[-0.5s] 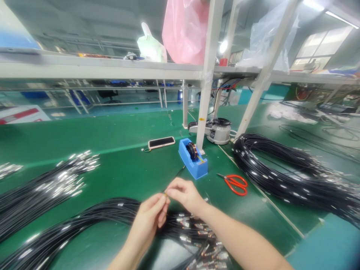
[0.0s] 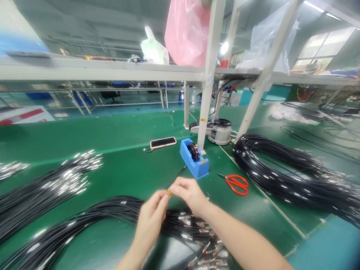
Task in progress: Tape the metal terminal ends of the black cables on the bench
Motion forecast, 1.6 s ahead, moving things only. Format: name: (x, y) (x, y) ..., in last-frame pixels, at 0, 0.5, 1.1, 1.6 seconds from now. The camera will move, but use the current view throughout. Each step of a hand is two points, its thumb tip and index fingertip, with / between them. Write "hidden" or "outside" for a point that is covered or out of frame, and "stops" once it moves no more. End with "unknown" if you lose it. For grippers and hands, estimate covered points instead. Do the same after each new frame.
right hand: (170, 189)/(172, 195) (168, 194)/(164, 193) stops

